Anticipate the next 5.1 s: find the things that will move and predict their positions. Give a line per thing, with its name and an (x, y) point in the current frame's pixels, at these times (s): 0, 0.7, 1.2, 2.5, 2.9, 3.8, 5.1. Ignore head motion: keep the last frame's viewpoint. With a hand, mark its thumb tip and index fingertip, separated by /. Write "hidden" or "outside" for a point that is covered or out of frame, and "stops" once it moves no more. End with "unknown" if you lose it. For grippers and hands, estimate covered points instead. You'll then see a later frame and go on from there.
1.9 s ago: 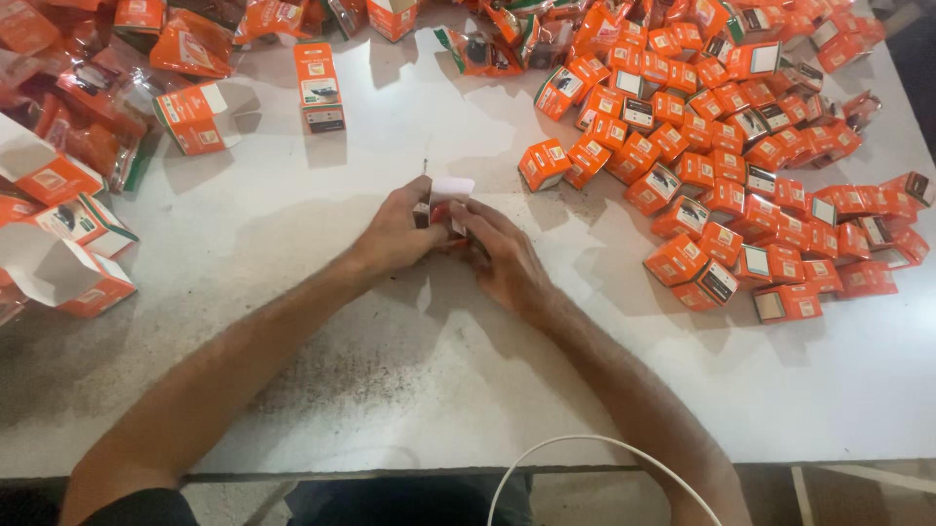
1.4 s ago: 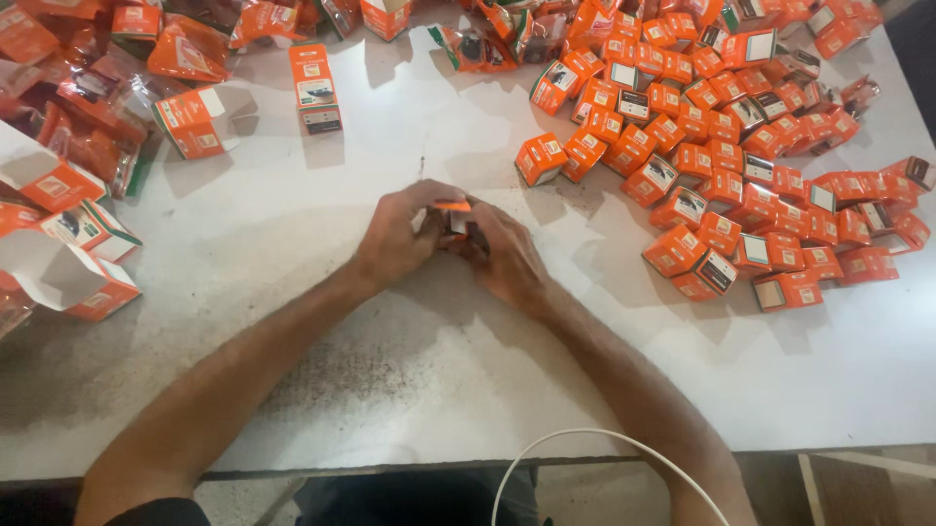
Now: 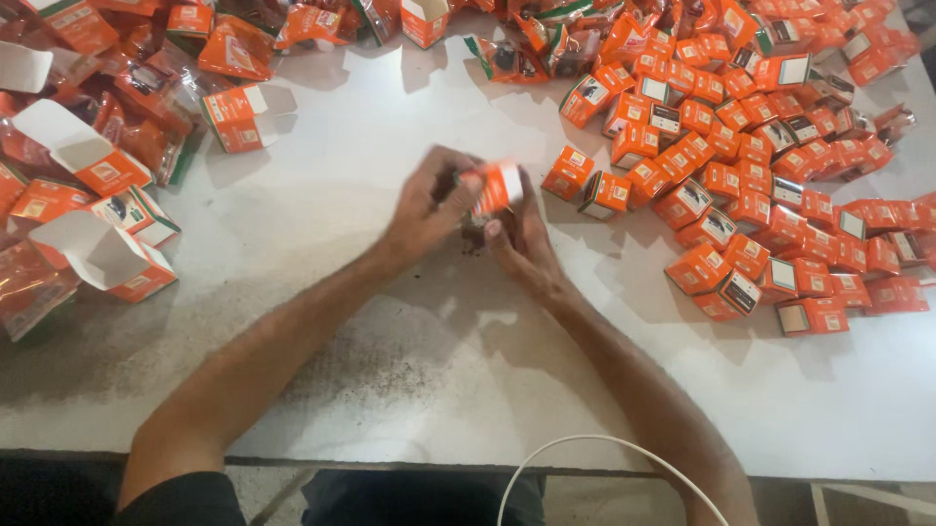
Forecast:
small orange carton: (494, 190) (497, 224) (487, 244) (453, 230) (456, 235) (476, 234) (562, 193)
small orange carton: hidden hidden hidden hidden hidden (518, 72) (488, 203)
orange and green plastic pouch: (505, 58) (522, 107) (487, 245) hidden (458, 235) hidden hidden
left hand: (473, 186)/(468, 172) (522, 120)/(523, 92) (480, 248)/(495, 239) (447, 227)/(443, 217) (442, 217)/(444, 220) (450, 246)/(456, 234) (359, 59)/outside
right hand: (491, 227)/(514, 176) (478, 258)/(508, 180) (475, 263)/(478, 228) (466, 259)/(462, 216) (462, 257)/(480, 210) (463, 255)/(490, 210) (480, 222)/(509, 170)

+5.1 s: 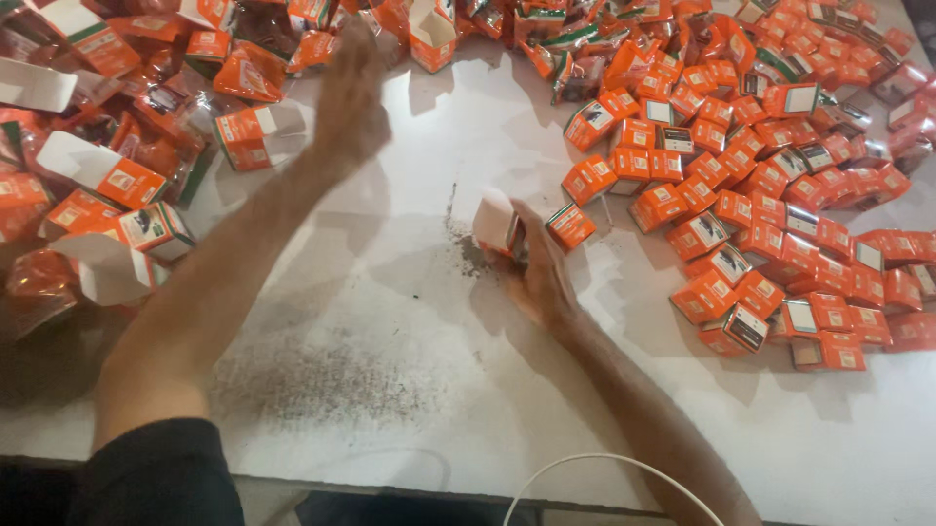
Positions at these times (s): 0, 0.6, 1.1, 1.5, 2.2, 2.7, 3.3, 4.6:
orange and green plastic pouch: hidden (462, 156) (504, 216) (510, 224) (484, 231) (489, 229) hidden hidden
left hand: (376, 91)/(391, 17) (457, 180)/(448, 154) (499, 239)/(501, 205) (503, 223)/(506, 208) (496, 297)/(651, 369) (475, 196)/(459, 178) (494, 218)/(488, 215) (483, 258)/(486, 241)
right hand: (491, 248)/(520, 198) (489, 245)/(505, 222) (495, 249)/(497, 217) (501, 248)/(506, 226) (480, 256)/(498, 225) (484, 252)/(495, 215) (492, 252)/(503, 209) (487, 260)/(505, 195)

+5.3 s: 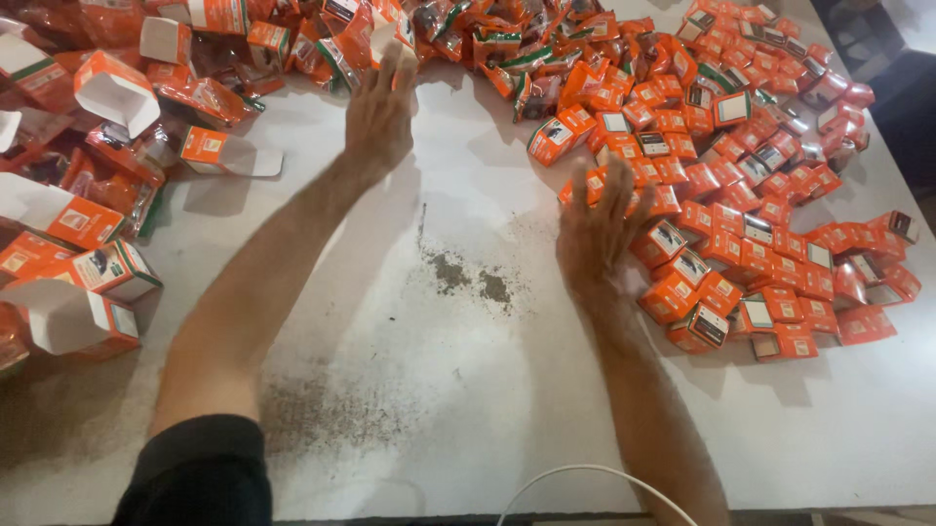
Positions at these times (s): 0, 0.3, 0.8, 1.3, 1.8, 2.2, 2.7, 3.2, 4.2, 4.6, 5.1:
small orange carton: (392, 35) (519, 171) (528, 207) (533, 202) (534, 197) (531, 194) (531, 198) (499, 217) (477, 292) (475, 306) (466, 299)
small orange carton: (64, 216) (64, 216) (64, 216) (64, 216) (64, 216) (133, 174) hidden hidden hidden hidden hidden
left hand: (401, 109)/(411, 58) (514, 196)/(517, 187) (603, 96)/(586, 60) (414, 122)/(407, 87) outside (117, 33)/(49, 4) (159, 127)/(115, 72) (275, 165)/(229, 127) (456, 318)/(448, 303) (472, 325)/(474, 296) (460, 299)/(466, 281)
right hand: (554, 209)/(574, 165) (516, 225)/(572, 178) (516, 227)/(541, 191) (525, 217)/(548, 187) (525, 211)/(549, 181) (523, 208)/(543, 175) (517, 210)/(543, 178) (485, 238)/(512, 200) (478, 329)/(481, 289) (477, 332)/(472, 284) (468, 329)/(487, 283)

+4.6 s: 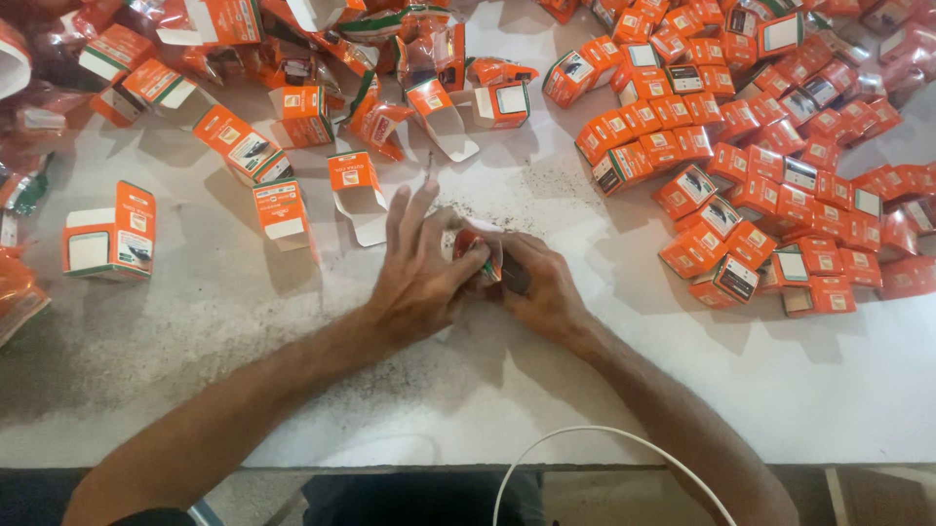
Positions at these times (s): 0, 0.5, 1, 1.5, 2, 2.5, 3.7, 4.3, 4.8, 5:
small orange carton: (487, 260) (477, 254) (475, 253) (494, 261) (532, 209) (579, 162) stops
small orange carton: (357, 193) (357, 193) (357, 193) (357, 193) (355, 174) (491, 248) (493, 257) (480, 250) (483, 260) (486, 263)
orange and green plastic pouch: (377, 120) (377, 120) (377, 120) (377, 120) (377, 120) (377, 120) (495, 257) hidden hidden hidden
left hand: (484, 279)/(485, 249) (471, 254)/(477, 234) (477, 243)/(469, 244) (472, 275)/(479, 257) (412, 237)/(418, 202) (403, 194)/(435, 149) (483, 261)/(485, 250) (468, 258)/(470, 243) (460, 254)/(482, 229) (469, 282)/(479, 257)
right hand: (489, 287)/(483, 237) (480, 284)/(500, 236) (484, 284)/(487, 247) (489, 284)/(511, 247) (520, 239)/(542, 195) (483, 270)/(495, 210) (487, 284)/(493, 238) (478, 289)/(487, 245) (476, 287)/(493, 250) (483, 286)/(513, 241)

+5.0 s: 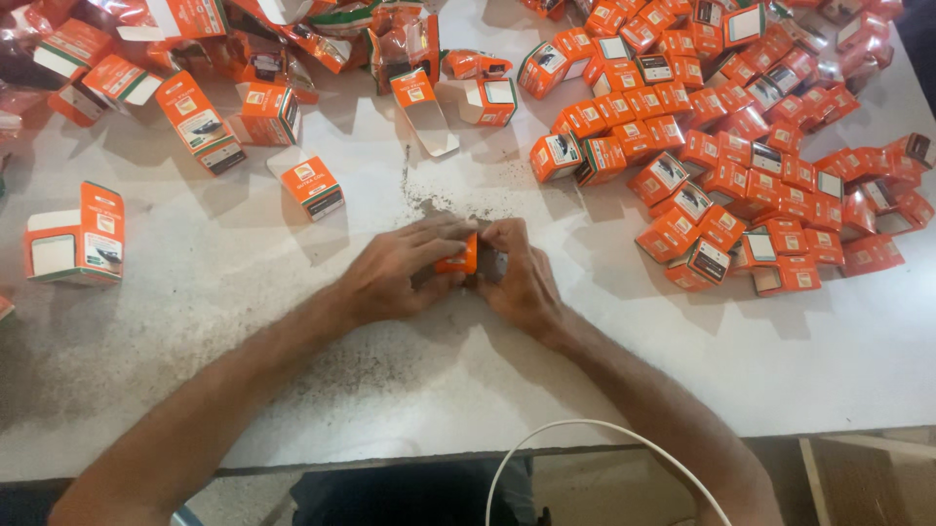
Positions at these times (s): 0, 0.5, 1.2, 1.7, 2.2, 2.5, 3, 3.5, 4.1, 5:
small orange carton: (465, 254) (461, 247) (538, 191) stops
small orange carton: (312, 187) (312, 187) (457, 222) (457, 228) (466, 243) (464, 237) (458, 236) (461, 237) (447, 236) (446, 240)
orange and green plastic pouch: (404, 47) (404, 47) (369, 116) (349, 154) (451, 257) (457, 241) (459, 243) (456, 235) hidden hidden
left hand: (449, 274)/(458, 248) (441, 283)/(448, 249) (379, 100)/(380, 50) (353, 174)/(339, 138) (435, 272)/(434, 256) (440, 267)/(447, 237) (458, 256)/(455, 238) (451, 240)/(453, 214) (449, 235)/(442, 229) (447, 280)/(442, 250)
right hand: (463, 278)/(491, 232) (467, 256)/(483, 208) (466, 256)/(478, 198) (459, 265)/(469, 213) (465, 278)/(461, 234) (480, 277)/(460, 224) (475, 274)/(463, 221) (462, 269)/(477, 213) (464, 269)/(460, 231) (455, 270)/(462, 210)

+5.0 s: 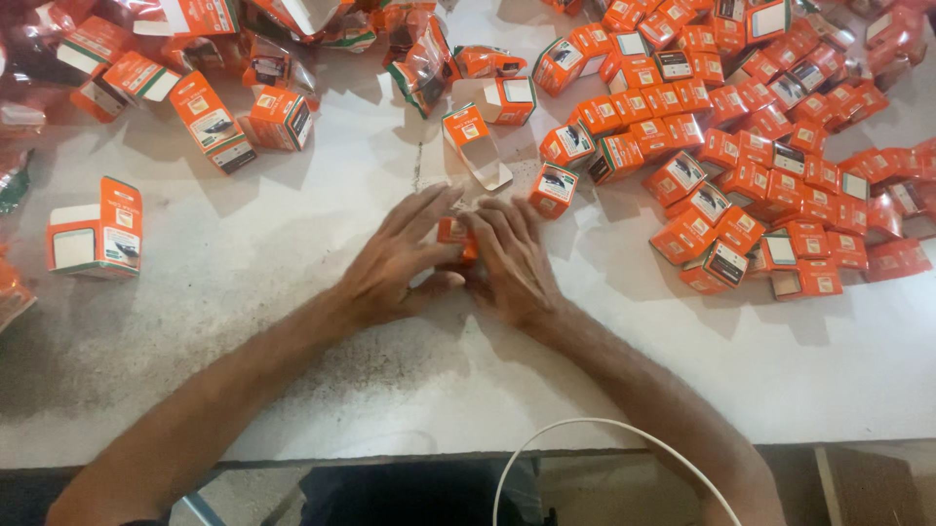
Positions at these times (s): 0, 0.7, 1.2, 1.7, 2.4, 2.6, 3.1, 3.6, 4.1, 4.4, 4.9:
small orange carton: (458, 238) (571, 157) (571, 157) (571, 157) (571, 157) (571, 157) (571, 157) (571, 157) (571, 157) (571, 157) hidden
small orange carton: (474, 143) (525, 182) (485, 220) (487, 230) (475, 219) (474, 216) (470, 222) (474, 229) (480, 228) (471, 220) (561, 174)
small orange carton: (507, 101) (507, 101) (507, 101) (507, 101) (507, 101) (507, 101) (507, 101) (507, 101) (507, 101) (507, 101) (534, 155)
orange and green plastic pouch: (420, 67) (420, 67) (438, 75) (485, 234) (478, 223) (476, 217) hidden hidden hidden hidden hidden
left hand: (458, 278)/(454, 248) (497, 207)/(506, 156) (441, 104)/(433, 63) (466, 240)/(466, 223) (467, 225)/(454, 188) (481, 215)/(471, 208) (446, 219)/(466, 213) (458, 227)/(473, 204) (468, 251)/(470, 235) (467, 261)/(467, 233) (517, 167)/(534, 151)
right hand: (466, 269)/(474, 208) (493, 244)/(521, 177) (483, 251)/(495, 201) (479, 262)/(478, 218) (483, 261)/(483, 209) (481, 256)/(496, 205) (482, 261)/(470, 214) (485, 259)/(486, 223) (486, 261)/(504, 223) (481, 258)/(493, 190) (541, 185)/(585, 128)

